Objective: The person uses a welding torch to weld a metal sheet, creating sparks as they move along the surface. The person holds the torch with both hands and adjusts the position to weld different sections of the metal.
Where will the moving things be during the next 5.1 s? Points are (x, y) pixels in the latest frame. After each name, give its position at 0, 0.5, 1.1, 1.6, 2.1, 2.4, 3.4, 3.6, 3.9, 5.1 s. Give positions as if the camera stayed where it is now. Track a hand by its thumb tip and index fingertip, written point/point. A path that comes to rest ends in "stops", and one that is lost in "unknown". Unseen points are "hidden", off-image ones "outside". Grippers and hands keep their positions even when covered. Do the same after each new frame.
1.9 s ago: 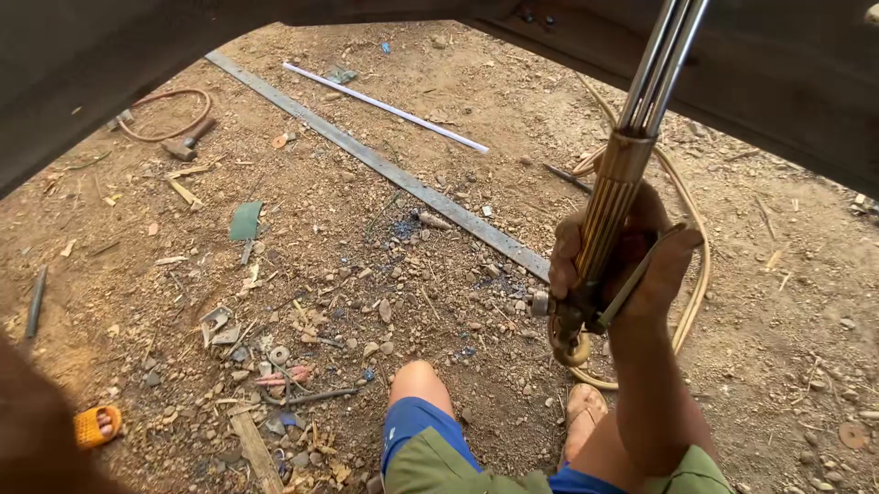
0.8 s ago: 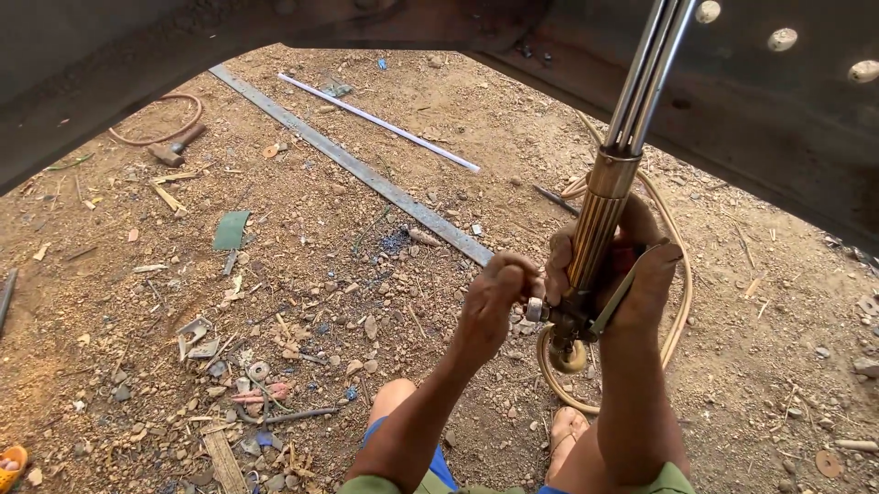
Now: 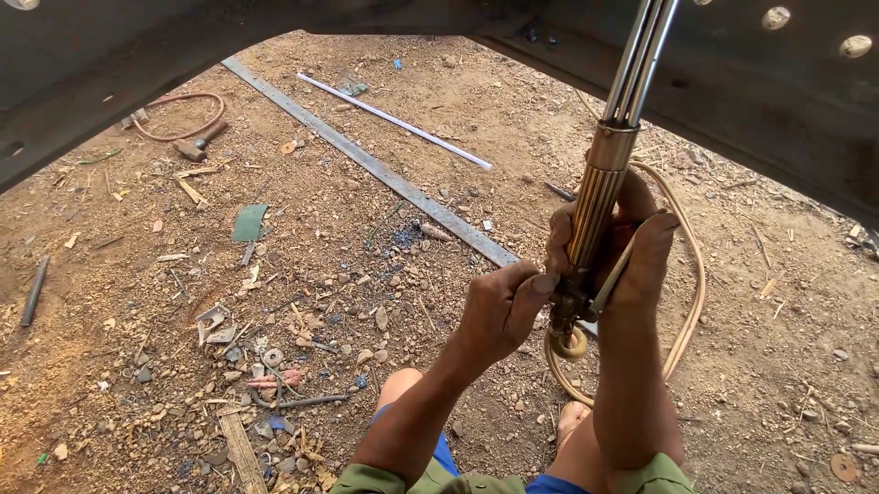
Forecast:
brass and steel gas torch: (604, 184) (605, 182) (613, 183) (627, 186) (621, 179) (627, 182) stops
left hand: (546, 274)/(540, 301) (520, 266)/(547, 297) (574, 292)/(592, 267) (588, 266)/(584, 295) (576, 259)/(581, 289) (581, 313)/(565, 287) (566, 212)/(567, 182) (642, 156)/(631, 104) (658, 152)/(631, 92) (661, 157)/(628, 96)
right hand: (666, 209)/(585, 188) (677, 217)/(607, 170) (699, 206)/(615, 164) (706, 219)/(625, 167) (699, 213)/(620, 165) (702, 217)/(636, 165) (697, 211)/(631, 159) (700, 212)/(639, 142) stops

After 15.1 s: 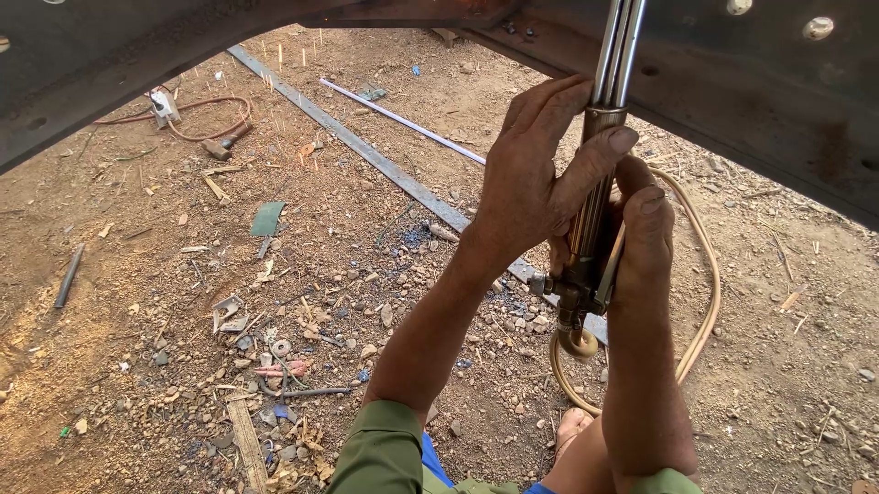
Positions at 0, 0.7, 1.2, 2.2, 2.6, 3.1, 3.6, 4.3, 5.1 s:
brass and steel gas torch: (593, 169) (592, 173) (586, 175) (583, 165) (588, 171) (588, 174) (595, 173) (579, 146) (578, 155)
left hand: (620, 141)/(603, 89) (617, 142)/(606, 87) (616, 141)/(602, 92) (601, 132)/(593, 85) (606, 137)/(599, 92) (607, 143)/(599, 91) (597, 153)/(591, 99) (405, 447)/(406, 440) (368, 423)/(362, 416)
right hand: (650, 195)/(608, 145) (649, 193)/(602, 144) (648, 194)/(594, 144) (653, 182)/(598, 139) (654, 191)/(606, 145) (650, 195)/(603, 144) (665, 194)/(614, 150) (633, 176)/(591, 144) (635, 179)/(584, 148)

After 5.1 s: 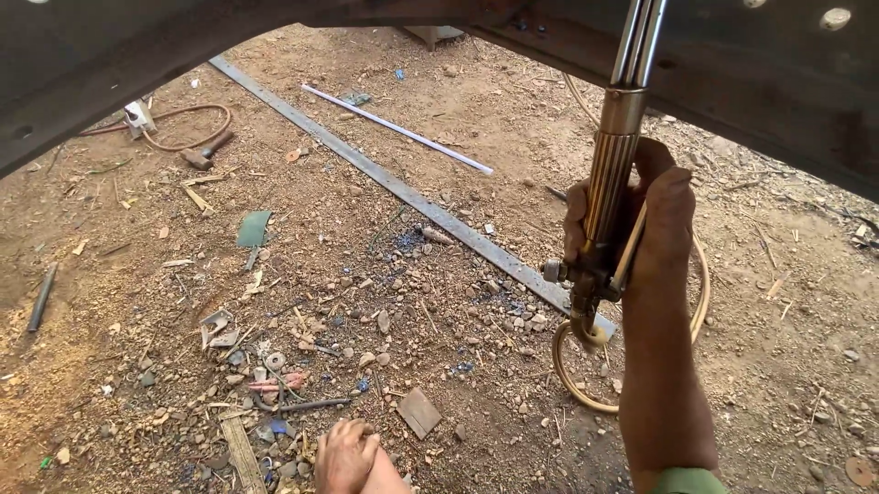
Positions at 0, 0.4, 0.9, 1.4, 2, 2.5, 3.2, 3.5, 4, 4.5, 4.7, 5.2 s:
brass and steel gas torch: (613, 152) (605, 157) (605, 164) (606, 172) (606, 163) (600, 158) (598, 162) (598, 161) (592, 160) (589, 170) stops
right hand: (678, 174)/(616, 145) (670, 182)/(601, 154) (672, 188)/(605, 165) (672, 197)/(613, 169) (674, 188)/(610, 163) (665, 183)/(605, 159) (650, 187)/(601, 159) (650, 187)/(601, 160) (638, 189)/(596, 159) (631, 198)/(593, 168) stops

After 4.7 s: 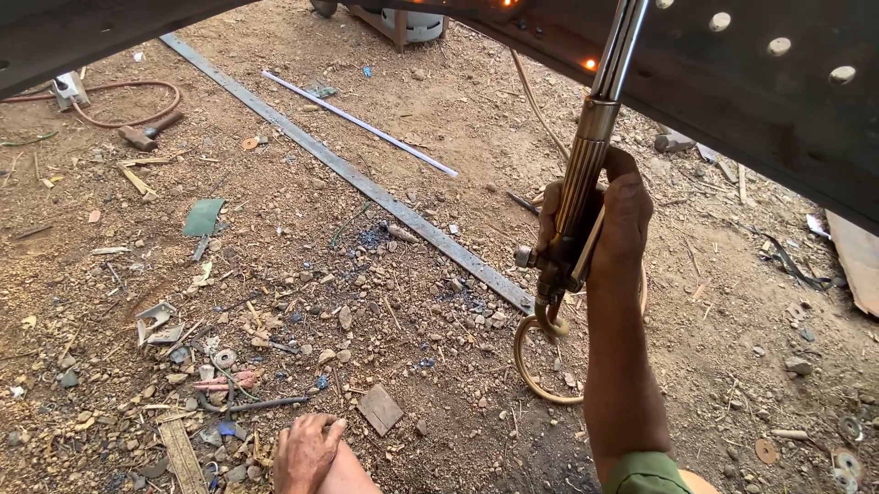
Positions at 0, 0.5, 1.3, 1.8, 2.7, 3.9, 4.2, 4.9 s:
brass and steel gas torch: (586, 155) (587, 158) (599, 156) (597, 153) (593, 149) (591, 156) (593, 159) (616, 163)
left hand: (343, 420)/(332, 419) (341, 420)/(331, 416) (340, 419)/(331, 418) (351, 442)/(342, 439) (350, 427)/(345, 422) (352, 421)/(349, 419) stops
right hand: (623, 181)/(584, 157) (629, 180)/(587, 158) (641, 179)/(599, 158) (634, 175)/(596, 150) (626, 175)/(598, 150) (626, 177)/(597, 155) (625, 182)/(598, 158) (668, 185)/(612, 167)

